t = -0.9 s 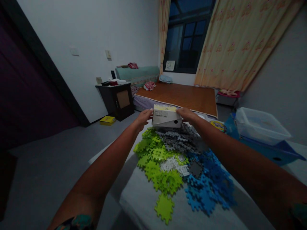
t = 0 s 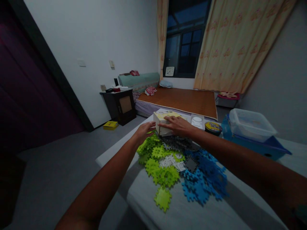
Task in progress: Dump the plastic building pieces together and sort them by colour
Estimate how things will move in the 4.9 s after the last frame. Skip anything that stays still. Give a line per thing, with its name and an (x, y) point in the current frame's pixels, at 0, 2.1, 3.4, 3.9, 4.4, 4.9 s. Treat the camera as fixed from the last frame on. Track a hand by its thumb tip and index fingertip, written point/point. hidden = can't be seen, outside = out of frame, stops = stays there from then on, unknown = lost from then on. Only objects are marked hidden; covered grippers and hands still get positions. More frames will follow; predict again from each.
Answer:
yellow and white shoebox: (168, 123) (201, 120) (206, 123) (211, 125) (208, 121) (208, 119)
heap of red building pieces: hidden (174, 126) (183, 132) (189, 138) (193, 140) (193, 140)
left hand: (153, 122)/(156, 123) (162, 123)/(156, 109) (168, 134)/(164, 113) (171, 136)/(166, 114) (169, 134)/(159, 112) (173, 136)/(157, 110)
right hand: (171, 131)/(159, 125) (270, 151)/(302, 141) (250, 156)/(274, 141) (250, 155)/(274, 140) (249, 158)/(271, 141) (247, 161)/(272, 141)

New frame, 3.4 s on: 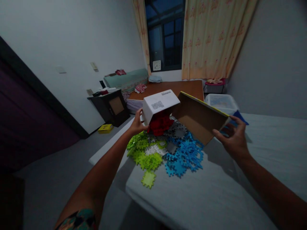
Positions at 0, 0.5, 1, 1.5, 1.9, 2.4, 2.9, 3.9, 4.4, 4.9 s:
yellow and white shoebox: (177, 112) (180, 113) (176, 110) (174, 108) (167, 104) (180, 103) (210, 131) (243, 171) (256, 140) (263, 122)
left hand: (150, 127)/(144, 109) (151, 128)/(143, 109) (149, 127)/(137, 109) (150, 128)/(133, 108) (146, 121)/(129, 106) (146, 119)/(141, 112) (195, 141)/(180, 128) (235, 178)/(204, 152) (281, 207)/(269, 189) (154, 138)/(156, 136)
right hand: (212, 133)/(229, 117) (212, 132)/(229, 117) (210, 135)/(227, 118) (208, 137)/(226, 118) (207, 138)/(224, 118) (220, 132)/(254, 107) (245, 153)/(244, 138) (286, 183)/(266, 163) unknown

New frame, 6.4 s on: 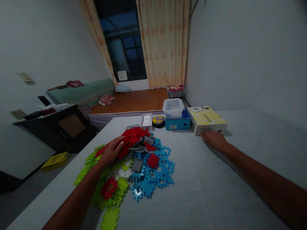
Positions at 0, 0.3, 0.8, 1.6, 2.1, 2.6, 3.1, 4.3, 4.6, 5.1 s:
heap of red building pieces: (131, 139) (131, 139) (131, 139) (131, 139) (122, 146) (129, 155) (134, 156) hidden hidden hidden
pile of multicoloured building pieces: (128, 165) (128, 165) (128, 165) (128, 165) (130, 171) (132, 170) (138, 167) (165, 158) (168, 159) (169, 158)
left hand: (124, 143)/(126, 138) (124, 143)/(127, 138) (123, 144)/(127, 139) (102, 145)/(107, 138) (105, 149)/(111, 145) (95, 156)/(101, 154) (115, 149)/(119, 149) (154, 152)/(152, 146) (167, 155)/(160, 145) (124, 126)/(125, 128)
right hand: (201, 136)/(203, 138) (195, 133)/(197, 134) (147, 129)/(147, 127) (145, 126)/(145, 128) (132, 142)/(129, 134) (150, 141)/(148, 134) (157, 158)/(155, 139) (188, 188)/(185, 190) (205, 179)/(198, 179) (218, 151)/(215, 147)

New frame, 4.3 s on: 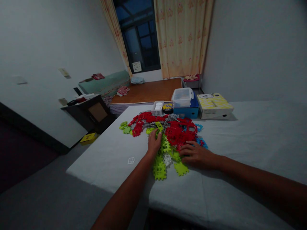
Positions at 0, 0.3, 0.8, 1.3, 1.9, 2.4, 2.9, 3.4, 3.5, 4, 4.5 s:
pile of multicoloured building pieces: (168, 137) (171, 138) (173, 139) (175, 140) (175, 143) (175, 143) (175, 143) (174, 144) (175, 145) (174, 143) (176, 141)
left hand: (160, 133)/(159, 129) (171, 137)/(166, 129) (136, 112)/(138, 114) (148, 112)/(148, 113) (163, 122)/(166, 120) unknown
right hand: (186, 161)/(183, 163) (201, 157)/(195, 156) (221, 138)/(220, 134) (220, 139)/(219, 138) (218, 140)/(216, 137) (218, 140)/(216, 137) (217, 137)/(214, 136) (162, 188)/(154, 177) (163, 185)/(155, 174) (182, 145)/(178, 137) (194, 136)/(191, 132)

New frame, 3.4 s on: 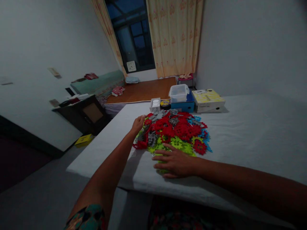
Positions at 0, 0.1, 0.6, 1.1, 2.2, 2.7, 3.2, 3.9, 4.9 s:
red square building piece: hidden hidden hidden hidden hidden (201, 115) (230, 118) stops
lime green building piece: hidden hidden hidden hidden hidden hidden hidden (182, 128) (236, 115)
left hand: (144, 115)/(148, 117) (141, 121)/(144, 123) (145, 158)/(141, 138) (146, 142)/(144, 127) (171, 137)/(175, 135) (172, 137)/(175, 135) (170, 134)/(173, 130) (168, 132)/(172, 129) (173, 136)/(176, 133)
right hand: (164, 174)/(157, 166) (165, 172)/(157, 164) (181, 136)/(177, 129) (191, 128)/(188, 124) (195, 123)/(190, 120) (204, 115)/(205, 115) (234, 116)/(235, 114) (182, 143)/(179, 131) (238, 117)/(240, 115)

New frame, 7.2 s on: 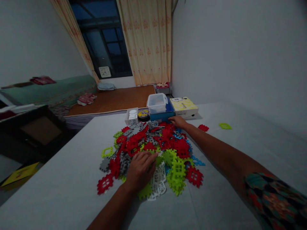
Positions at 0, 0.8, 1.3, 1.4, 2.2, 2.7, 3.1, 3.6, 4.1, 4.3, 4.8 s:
red square building piece: hidden hidden hidden hidden hidden hidden (180, 141) (183, 136) (206, 125) (206, 125) (207, 128)
left hand: (154, 161)/(158, 154) (153, 161)/(158, 154) (155, 161)/(159, 154) (154, 161)/(157, 153) (148, 157)/(151, 147) (148, 155)/(149, 150) (148, 156)/(149, 150) (148, 156)/(149, 150) (149, 156)/(150, 151) (143, 152)/(143, 145) (135, 149)/(136, 141)
right hand: (171, 122)/(167, 121) (203, 126)/(201, 122) unknown

